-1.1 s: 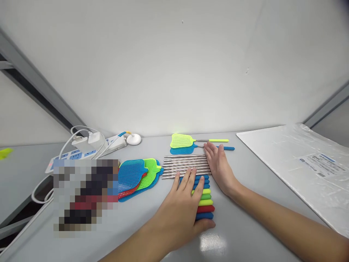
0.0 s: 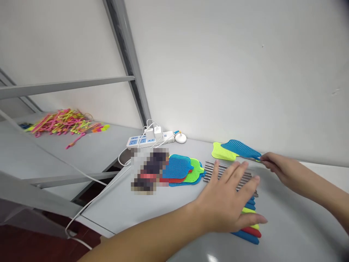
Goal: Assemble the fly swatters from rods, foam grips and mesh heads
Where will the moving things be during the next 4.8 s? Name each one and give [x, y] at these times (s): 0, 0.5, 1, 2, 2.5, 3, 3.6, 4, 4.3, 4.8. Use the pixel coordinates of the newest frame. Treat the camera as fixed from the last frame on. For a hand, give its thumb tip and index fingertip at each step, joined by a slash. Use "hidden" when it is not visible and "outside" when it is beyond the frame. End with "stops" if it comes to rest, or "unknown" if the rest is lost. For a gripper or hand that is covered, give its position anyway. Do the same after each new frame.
blue mesh swatter head: [239, 149] [244, 174] [241, 176] [243, 185] [178, 169] [179, 164] stops
metal rod: [261, 159] [265, 183] hidden hidden hidden hidden [246, 175] [245, 176] [246, 177] hidden
blue foam grip: [310, 188] outside [345, 205] [257, 174] [229, 164] [309, 196] [269, 183] [271, 184] [270, 187] outside
left hand: [273, 230]/[259, 179] [251, 192]/[251, 184] [227, 168]/[230, 171] [240, 203]/[237, 180] unknown
right hand: [263, 163]/[261, 165] [267, 188]/[263, 195] [272, 185]/[272, 197] [275, 196]/[267, 191] [196, 170]/[188, 167] [250, 186]/[242, 183] [267, 186]/[260, 183] [273, 186]/[263, 184] [271, 190]/[265, 200] outside

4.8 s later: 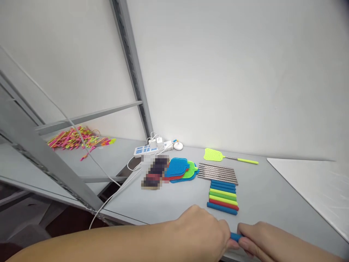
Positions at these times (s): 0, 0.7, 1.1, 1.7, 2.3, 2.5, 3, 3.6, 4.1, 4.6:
metal rod: hidden hidden hidden hidden hidden hidden hidden [217, 220] [224, 199] [235, 188]
blue foam grip: [236, 237] outside [259, 228] [235, 246] [238, 249] [224, 249] [223, 231] [243, 233] [259, 259] [228, 209]
left hand: [229, 246]/[217, 239] outside [228, 215]/[222, 215] [234, 250]/outside [217, 243]/[209, 235] [213, 250]/[195, 250] [213, 234]/[197, 233] [199, 211]/[194, 226] [204, 193]/[214, 194] [239, 206]/[238, 208]
right hand: [239, 233]/[248, 245] outside [247, 216]/[266, 243] [249, 248]/[258, 258] [232, 238]/outside [230, 259]/outside [225, 234]/[239, 238] [243, 242]/[256, 258] [246, 229]/outside [253, 238]/[237, 220]

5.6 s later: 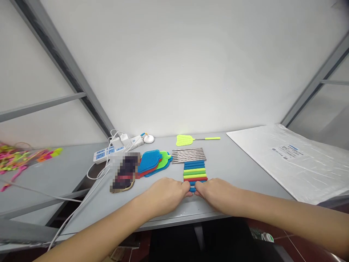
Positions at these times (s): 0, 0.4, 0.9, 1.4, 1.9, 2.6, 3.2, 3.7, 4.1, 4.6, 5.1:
metal rod: hidden hidden hidden hidden [201, 183] [199, 182] [205, 174] [201, 150] [183, 141] [183, 147] [184, 150]
blue foam grip: [193, 190] [194, 180] [196, 181] [198, 181] [196, 181] [183, 163] [184, 173] [182, 164] [178, 165] [184, 167] [184, 171]
left hand: [189, 194]/[182, 194] [195, 183]/[190, 189] [192, 185]/[191, 185] [188, 188]/[185, 188] [196, 185]/[188, 193] [191, 167]/[185, 170] [188, 175]/[185, 178] [186, 163]/[183, 171] [180, 158]/[183, 155] [185, 168]/[187, 169] [187, 171]/[188, 172]
right hand: [203, 194]/[204, 198] [206, 180]/[206, 184] [200, 186]/[205, 196] [198, 185]/[206, 190] [201, 184]/[209, 186] [214, 181]/[211, 179] [222, 171]/[220, 173] [200, 152]/[197, 148] [181, 139]/[183, 143] [186, 146]/[185, 146] [187, 146]/[185, 148]

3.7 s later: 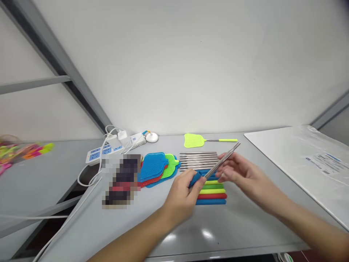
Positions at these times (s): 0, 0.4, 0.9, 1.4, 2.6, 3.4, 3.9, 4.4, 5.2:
metal rod: [222, 160] [196, 144] [192, 149] [193, 152] [197, 149] stops
blue foam grip: [196, 178] [190, 177] [200, 182] [199, 188] [222, 203] stops
left hand: [203, 178]/[198, 188] [194, 170]/[196, 164] [202, 185]/[203, 185] [205, 190]/[204, 190] [231, 226]/[233, 201] [237, 210]/[231, 190] [239, 212]/[231, 182] [232, 202]/[224, 175] [235, 206]/[225, 174]
right hand: [227, 168]/[220, 159] [195, 143]/[197, 148] [197, 148]/[195, 148] [198, 149]/[195, 151] [226, 148]/[224, 152] [225, 143]/[222, 143] [220, 144]/[218, 139] [215, 140]/[215, 142] [217, 141]/[215, 141]

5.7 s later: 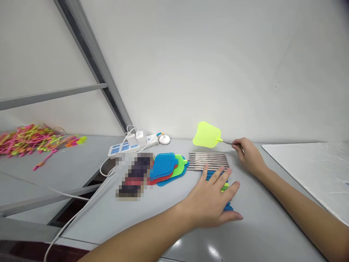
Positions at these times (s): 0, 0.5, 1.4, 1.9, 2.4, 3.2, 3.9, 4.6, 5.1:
neon yellow mesh swatter head: [207, 135] [205, 169] [211, 162] [201, 154] [213, 168] [162, 170] [162, 166] stops
metal rod: [228, 143] [233, 166] [237, 166] [262, 148] [244, 183] [177, 165] [220, 178] [214, 168] [201, 177]
neon yellow foam grip: hidden [286, 158] [305, 164] [340, 149] [264, 161] [191, 156] [212, 162] [231, 167] [247, 238]
left hand: [246, 220]/[241, 185] [197, 158]/[193, 141] [202, 164]/[200, 161] [196, 151]/[187, 143] [189, 147]/[185, 139] [164, 155]/[162, 159] [210, 177]/[209, 179] [204, 169]/[207, 168] [229, 228]/[219, 224]
right hand: [235, 146]/[232, 145] [235, 167]/[236, 165] [239, 168]/[238, 175] [266, 151]/[262, 149] [243, 167]/[228, 165] [188, 160]/[170, 159] [227, 179]/[221, 170] [232, 169]/[234, 176] [245, 233]/[254, 252]

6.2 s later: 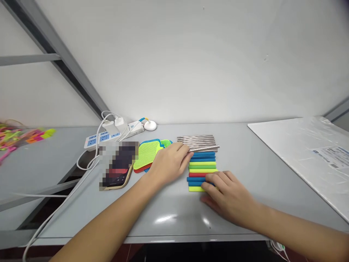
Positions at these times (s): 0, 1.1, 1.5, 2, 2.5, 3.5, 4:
metal rod: [203, 148] [204, 147] [209, 148] [193, 135] [191, 135] [194, 134] [194, 134]
neon yellow foam grip: [197, 189] [206, 187] stops
left hand: [191, 154]/[187, 155] [186, 150]/[185, 148] [188, 155]/[189, 155] [183, 148]/[181, 136] [224, 201]/[211, 184] [208, 178]/[206, 150] [189, 149]/[187, 134]
right hand: [205, 195]/[206, 189] [230, 145]/[229, 144] [232, 143]/[231, 143] [210, 136]/[204, 134] [197, 133]/[195, 135] [221, 151]/[220, 133] [237, 127]/[227, 123]

